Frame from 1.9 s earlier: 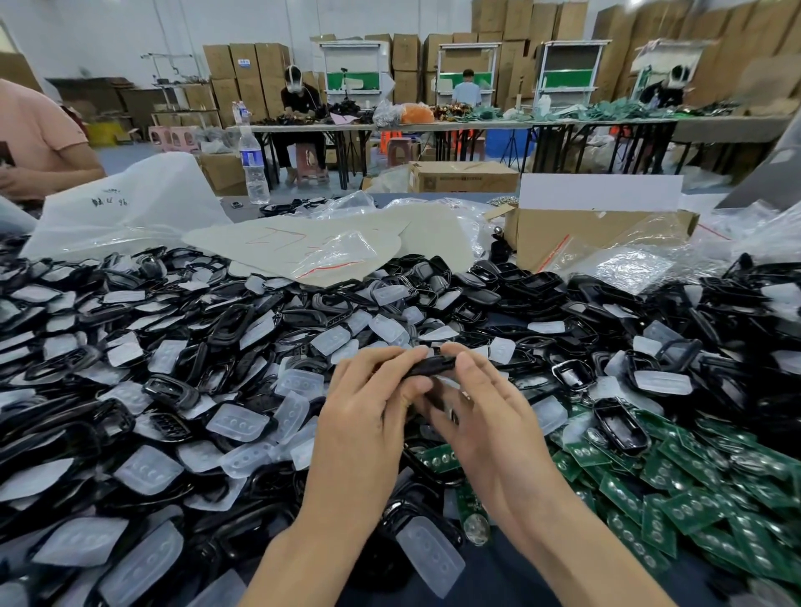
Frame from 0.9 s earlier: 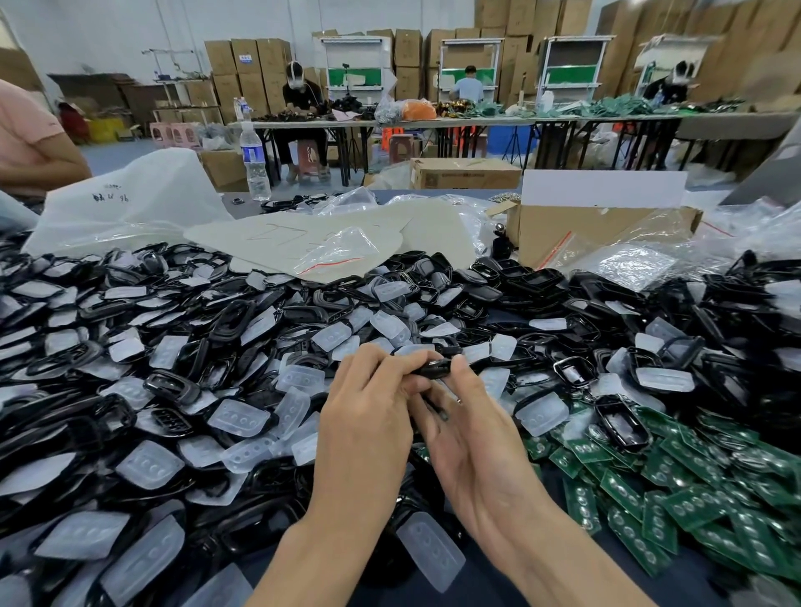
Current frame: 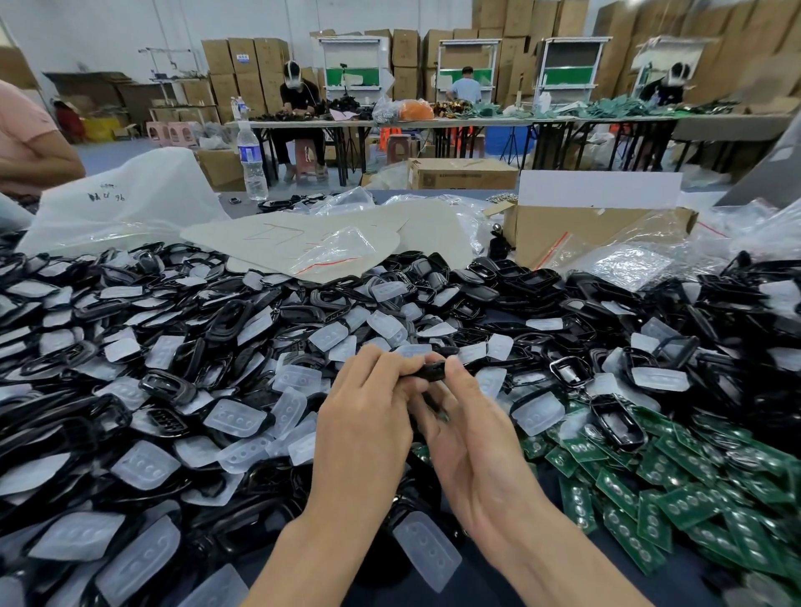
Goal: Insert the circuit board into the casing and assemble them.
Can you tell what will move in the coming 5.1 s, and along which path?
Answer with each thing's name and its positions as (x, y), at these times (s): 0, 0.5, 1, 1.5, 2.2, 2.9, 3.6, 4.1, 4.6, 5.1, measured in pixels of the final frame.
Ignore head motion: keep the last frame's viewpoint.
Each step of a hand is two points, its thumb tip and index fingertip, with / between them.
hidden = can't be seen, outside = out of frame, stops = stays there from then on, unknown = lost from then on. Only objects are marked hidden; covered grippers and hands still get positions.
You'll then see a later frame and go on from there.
black key fob: (431, 372) (426, 359) (434, 365) (436, 354) (436, 357) (439, 358) (439, 363) (416, 358) (416, 364) (436, 362)
left hand: (401, 371)/(421, 362) (410, 362)/(428, 347) (415, 373)/(428, 368) (430, 366)/(434, 346) (434, 369)/(436, 356) (445, 385)/(445, 352) (428, 377)/(435, 363) (405, 359)/(424, 357) (407, 362)/(440, 366) (421, 362)/(432, 359)
right hand: (446, 362)/(414, 359) (439, 364)/(427, 348) (444, 372)/(444, 364) (450, 362)/(441, 342) (444, 369)/(434, 355) (449, 359)/(421, 352) (452, 369)/(428, 357) (434, 367)/(426, 335) (448, 354)/(426, 331) (446, 361)/(440, 339)

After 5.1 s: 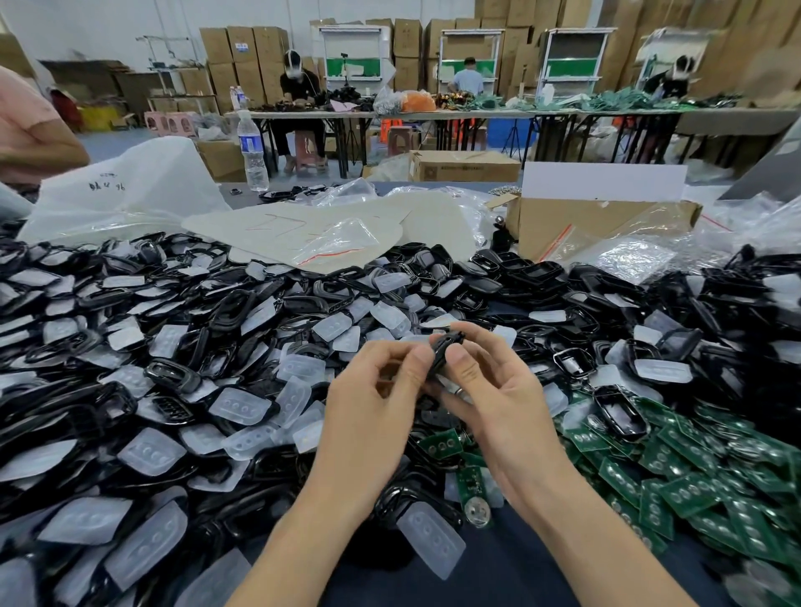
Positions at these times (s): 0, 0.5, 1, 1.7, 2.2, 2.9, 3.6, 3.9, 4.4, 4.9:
black key fob: (442, 352) (443, 354) (437, 355) (439, 363) (441, 351) (456, 350) (456, 348) (450, 351) (462, 349) (460, 350)
left hand: (427, 351)/(437, 349) (421, 363)/(434, 336) (424, 362)/(431, 339) (410, 363)/(428, 349) (438, 361)/(435, 332) (440, 361)/(432, 345) (431, 356)/(425, 351) (422, 357)/(416, 355) (438, 357)/(431, 344) (438, 359)/(430, 341)
right hand: (452, 351)/(445, 329) (470, 340)/(419, 336) (457, 342)/(415, 334) (457, 354)/(418, 351) (474, 338)/(427, 338) (487, 330)/(429, 329) (482, 332)/(433, 323) (476, 335)/(430, 322) (494, 329)/(429, 326) (493, 329)/(434, 321)

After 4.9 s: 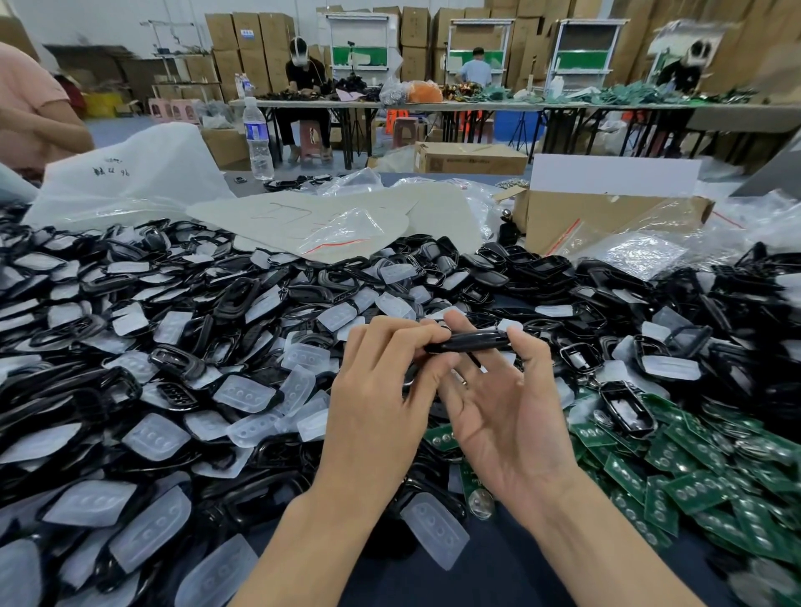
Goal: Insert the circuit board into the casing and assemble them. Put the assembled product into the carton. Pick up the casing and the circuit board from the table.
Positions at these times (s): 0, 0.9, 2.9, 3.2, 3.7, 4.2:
black key fob: (468, 342) (445, 347) hidden hidden hidden hidden
left hand: (446, 350)/(437, 332) (399, 353)/(421, 342) unknown
right hand: (503, 321)/(442, 312) (465, 338)/(424, 327) outside (585, 420)/(557, 414) (551, 473)/(554, 449) (648, 473)/(667, 452)

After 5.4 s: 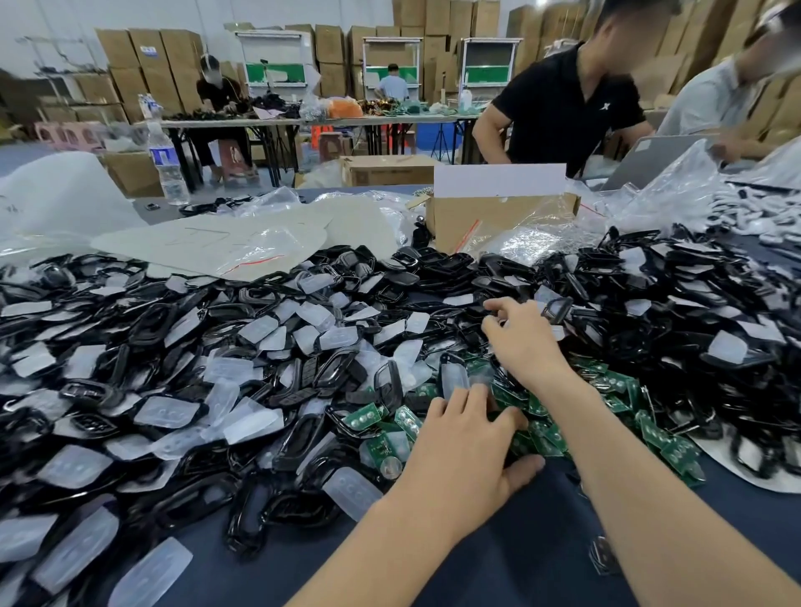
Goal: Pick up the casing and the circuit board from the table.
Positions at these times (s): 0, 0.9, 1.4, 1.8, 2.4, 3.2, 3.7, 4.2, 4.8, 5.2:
green circuit board: hidden (526, 402) (321, 339) (325, 341) (331, 342) (335, 331) (339, 334) stops
black casing half with chrome rim: hidden (485, 348) (390, 316) (375, 324) (378, 326) (349, 322) (348, 326) stops
left hand: (541, 453)/(516, 413) (517, 401)/(516, 400) (308, 335)/(319, 329) (314, 323)/(317, 320) (320, 318)/(335, 319) (328, 327)/(321, 325) (332, 329)/(323, 323) (336, 330)/(324, 331) stops
right hand: (489, 313)/(484, 302) (480, 337)/(473, 329) (400, 306)/(397, 294) (394, 322)/(380, 306) (396, 321)/(384, 304) (363, 336)/(357, 317) (361, 338)/(354, 323) (357, 344)/(352, 326) (355, 344)/(353, 324) (350, 346)/(353, 326)

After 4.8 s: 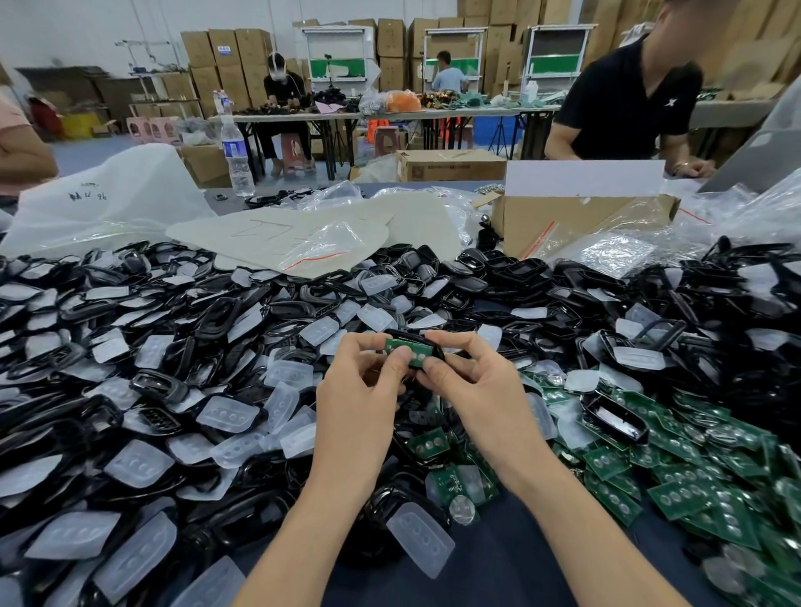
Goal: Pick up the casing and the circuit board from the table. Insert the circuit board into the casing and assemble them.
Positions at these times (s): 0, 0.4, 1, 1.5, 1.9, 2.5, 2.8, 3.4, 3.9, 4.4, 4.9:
green circuit board: (409, 350) (410, 353) (414, 348) (409, 363) (281, 353) (237, 277) (192, 269) hidden hidden hidden hidden
black casing half with chrome rim: (419, 343) (418, 345) (416, 346) (411, 362) (282, 352) (235, 287) (192, 276) (82, 286) (109, 279) (130, 277) (172, 291)
left hand: (404, 345)/(393, 343) (408, 347)/(396, 347) (409, 342)/(399, 336) (396, 366)/(402, 357) (263, 356)/(255, 352) (56, 321)/(72, 323) (42, 327)/(51, 342) outside outside outside outside
right hand: (425, 360)/(425, 339) (420, 363)/(425, 341) (424, 362)/(426, 343) (402, 375)/(416, 367) (275, 364)/(279, 351) (229, 280)/(236, 276) (190, 269)/(195, 239) (83, 265)/(85, 254) (104, 255)/(110, 247) (127, 254)/(131, 243) (171, 269)/(164, 257)

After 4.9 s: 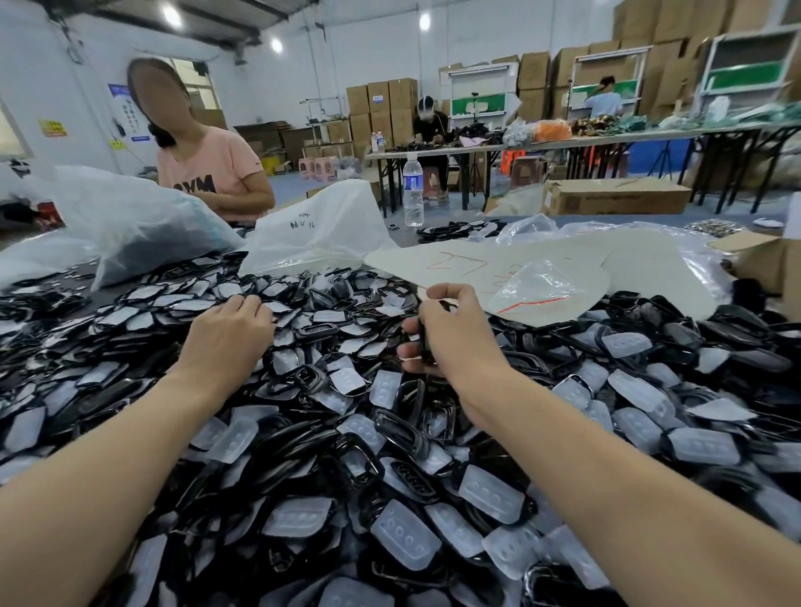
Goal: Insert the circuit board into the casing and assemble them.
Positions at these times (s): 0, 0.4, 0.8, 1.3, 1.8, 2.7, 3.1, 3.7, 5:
green circuit board: hidden (545, 394) outside hidden hidden hidden hidden hidden hidden
black casing half with chrome rim: (425, 333) (546, 397) outside outside outside hidden hidden outside outside
left hand: (238, 338)/(245, 331) (466, 354)/(454, 354) (748, 460)/(729, 466) outside (783, 478)/outside (781, 488)/outside outside (775, 469)/outside (763, 469)/(789, 469)
right hand: (425, 308)/(425, 297) (520, 343)/(505, 354) (730, 411)/(703, 420) outside outside outside outside outside outside

